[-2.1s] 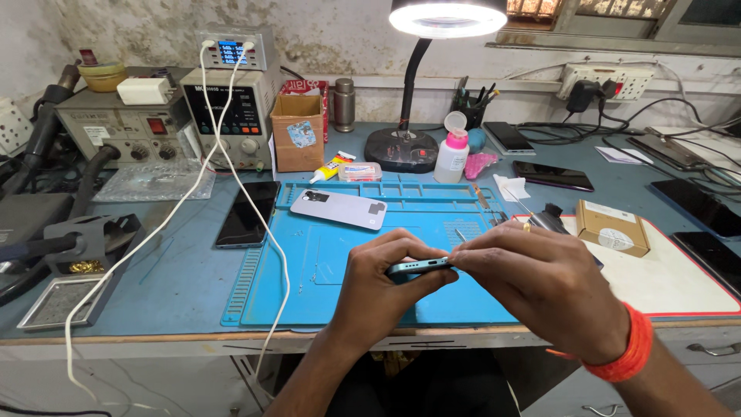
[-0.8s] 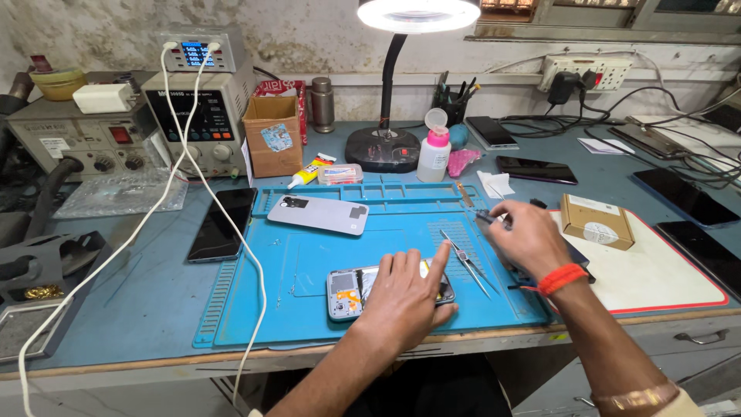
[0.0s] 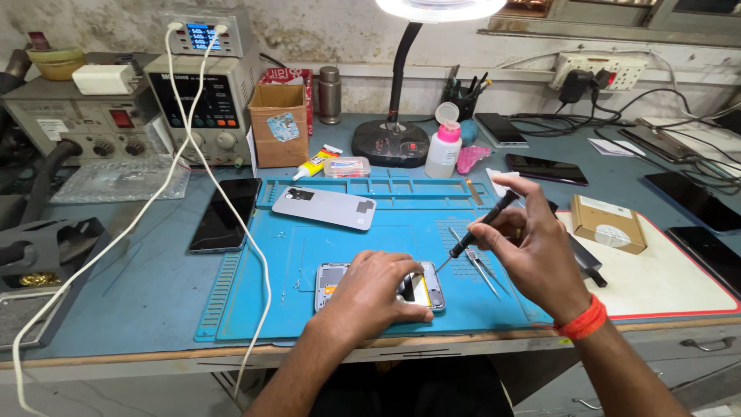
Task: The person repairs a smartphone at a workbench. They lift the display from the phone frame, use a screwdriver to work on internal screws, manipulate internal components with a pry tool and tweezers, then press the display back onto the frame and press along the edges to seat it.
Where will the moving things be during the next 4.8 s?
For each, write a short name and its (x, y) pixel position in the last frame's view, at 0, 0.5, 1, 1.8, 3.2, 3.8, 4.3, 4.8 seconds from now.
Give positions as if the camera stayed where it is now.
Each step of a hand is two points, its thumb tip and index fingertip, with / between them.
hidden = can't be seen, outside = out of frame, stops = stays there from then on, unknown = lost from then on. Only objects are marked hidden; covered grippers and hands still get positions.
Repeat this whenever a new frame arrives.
black precision screwdriver: (480, 227) (454, 228) (446, 228) (445, 222) (440, 218) (450, 218) (449, 220) (445, 222)
left hand: (431, 323)/(420, 273) (432, 326)/(421, 270) (460, 337)/(455, 292) outside (442, 254)/(443, 208) (446, 247)/(450, 204) (450, 244)/(454, 202) (448, 253)/(450, 203)
right hand: (473, 233)/(486, 194) (449, 234)/(456, 186) (439, 237)/(443, 188) (439, 230)/(443, 181) (431, 232)/(427, 191) (446, 226)/(441, 183) (442, 215)/(440, 176) (448, 225)/(434, 181)

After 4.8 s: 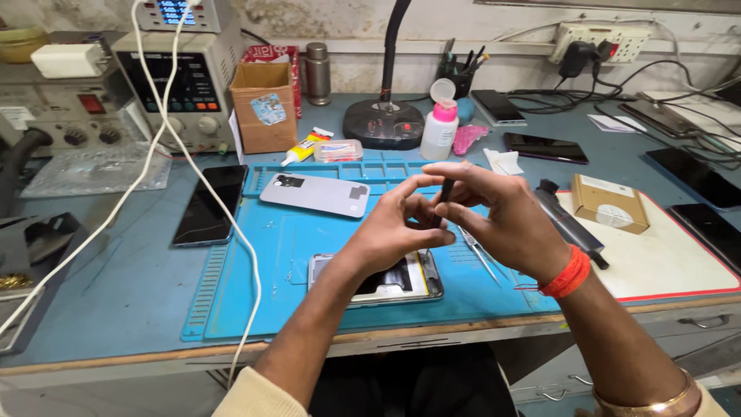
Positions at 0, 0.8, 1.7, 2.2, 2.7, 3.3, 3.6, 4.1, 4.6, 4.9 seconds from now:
black precision screwdriver: (442, 206) (438, 211) (438, 214) (442, 211) (441, 204) (437, 203) (433, 204) stops
left hand: (446, 238)/(447, 186) (441, 239)/(441, 194) (428, 266)/(436, 233) (419, 269)/(424, 251) (410, 250)/(409, 242) (412, 250)/(416, 244) (413, 250)/(416, 244) (413, 245)/(416, 238) (413, 252)/(415, 243) (413, 252)/(415, 243)
right hand: (446, 210)/(431, 164) (437, 216)/(425, 174) (438, 221)/(425, 171) (443, 215)/(433, 163) (438, 207)/(437, 154) (429, 203)/(432, 154) (427, 204)/(424, 158) (422, 205)/(412, 160) stops

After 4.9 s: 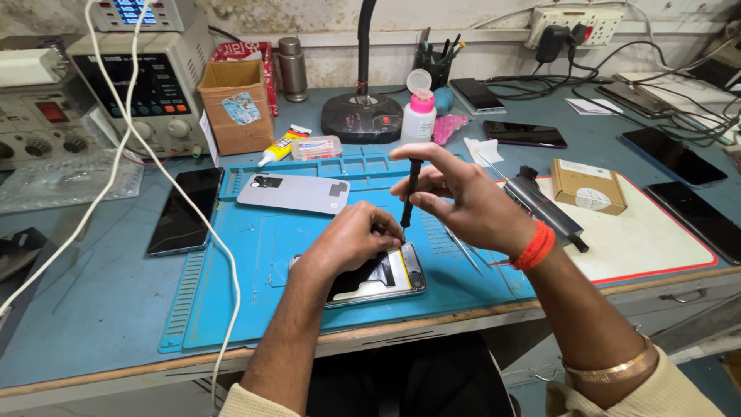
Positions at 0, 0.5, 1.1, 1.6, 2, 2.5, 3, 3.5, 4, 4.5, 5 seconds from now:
black precision screwdriver: (410, 197) (413, 193) (412, 196) (411, 195) (413, 195) (415, 193) (425, 196) (424, 197) (425, 197) (425, 202) (433, 202)
left hand: (399, 246)/(401, 237) (399, 247)/(401, 238) (398, 247)/(401, 237) (398, 246)/(401, 237) (398, 246)/(401, 237) (398, 247)/(400, 238) (398, 245)/(399, 239) (400, 245)/(401, 239) (398, 244)/(399, 239) (387, 230)/(388, 224) (281, 257)/(283, 251)
right hand: (406, 203)/(396, 153) (408, 199)/(405, 154) (408, 203)/(399, 157) (405, 200)/(398, 151) (410, 201)/(400, 152) (415, 197)/(406, 147) (423, 199)/(417, 150) (421, 200)/(414, 152) (417, 195)/(420, 160) (417, 203)/(405, 168) (430, 200)/(427, 173)

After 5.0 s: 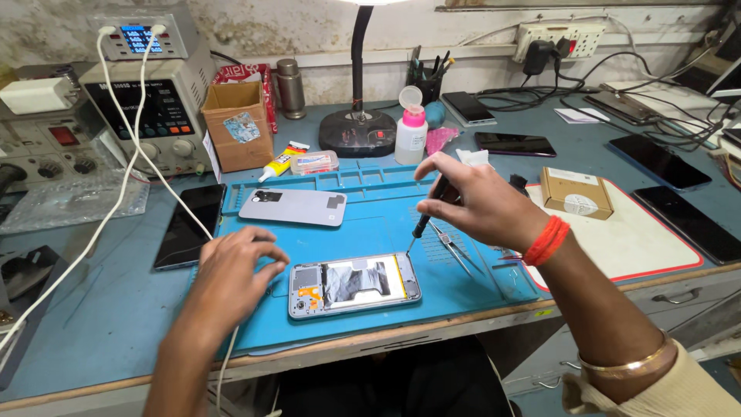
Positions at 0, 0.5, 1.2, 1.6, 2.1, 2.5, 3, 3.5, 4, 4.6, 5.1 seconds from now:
light blue smartphone with back cover removed: (354, 284) (354, 284) (355, 287) (357, 287) (356, 287) (354, 283) (354, 283) (354, 283) (354, 283) (359, 283) (370, 284)
black precision screwdriver: (427, 211) (424, 214) (423, 216) (423, 214) (430, 221) (426, 225) (422, 226) (424, 224) (423, 225) (425, 224) (437, 229)
left hand: (282, 268)/(284, 263) (304, 268)/(306, 260) (397, 255)/(404, 249) (399, 256)/(404, 243) (398, 262)/(394, 253) (336, 267)/(331, 263) (276, 285)/(277, 278) (280, 289)/(274, 281) (303, 307)/(288, 260) (333, 325)/(316, 265) (342, 324)/(329, 266)
right hand: (423, 209)/(420, 183) (422, 217)/(413, 189) (419, 215)/(416, 191) (419, 214)/(414, 188) (423, 215)/(419, 191) (420, 221)/(418, 197) (412, 221)/(414, 196) (415, 222)/(412, 199) (414, 222)/(413, 200) (419, 226)/(408, 201) (422, 231)/(415, 204)

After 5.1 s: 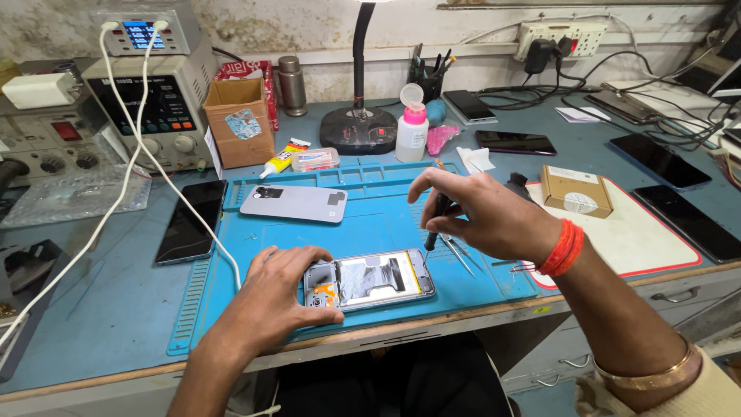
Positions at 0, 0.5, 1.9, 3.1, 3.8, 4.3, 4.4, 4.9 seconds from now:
black precision screwdriver: (437, 226) (433, 226) (433, 224) (472, 217) (484, 212) (486, 211) (484, 213) (479, 216)
left hand: (342, 320)/(329, 263) (428, 250)/(420, 190) (442, 253)/(435, 197) (413, 275)/(415, 272) (415, 276)/(409, 272) (392, 257)/(387, 244) (361, 252)/(355, 241) (278, 271)/(276, 262)
right hand: (422, 228)/(415, 201) (426, 223)/(418, 198) (429, 230)/(427, 209) (476, 212)/(478, 192) (491, 209)/(505, 193) (492, 209)/(502, 199) (488, 212)/(496, 206) (484, 216)/(490, 211)

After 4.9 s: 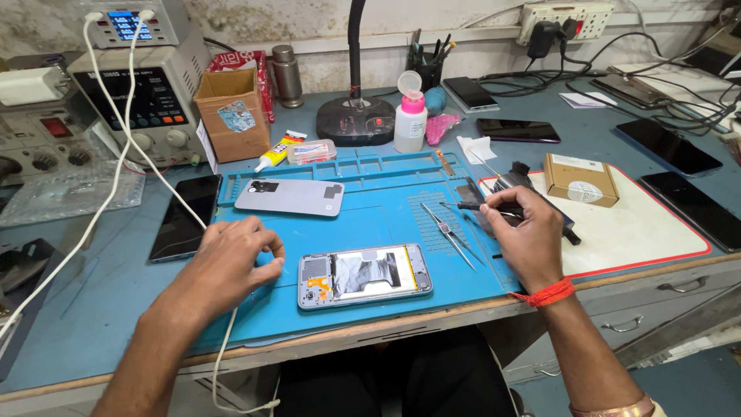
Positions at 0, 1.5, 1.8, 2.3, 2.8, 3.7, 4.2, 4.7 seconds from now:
light blue smartphone with back cover removed: (364, 276) (388, 236) (388, 242) (390, 245) (390, 241) (396, 249) (399, 252) (402, 254)
black precision screwdriver: (480, 207) hidden hidden hidden hidden hidden (444, 224) (444, 224)
left hand: (276, 265)/(275, 257) (424, 271)/(394, 180) (421, 279)/(417, 184) (422, 282)/(427, 197) (427, 276)/(433, 194) (442, 278)/(459, 196) (434, 271)/(472, 208) (392, 264)/(384, 244)
right hand: (485, 207)/(491, 202) (423, 262)/(425, 242) (447, 262)/(433, 249) (448, 266)/(437, 257) (448, 247)/(438, 229) (471, 255)/(464, 243) (479, 263)/(477, 253) (477, 257)/(464, 252)

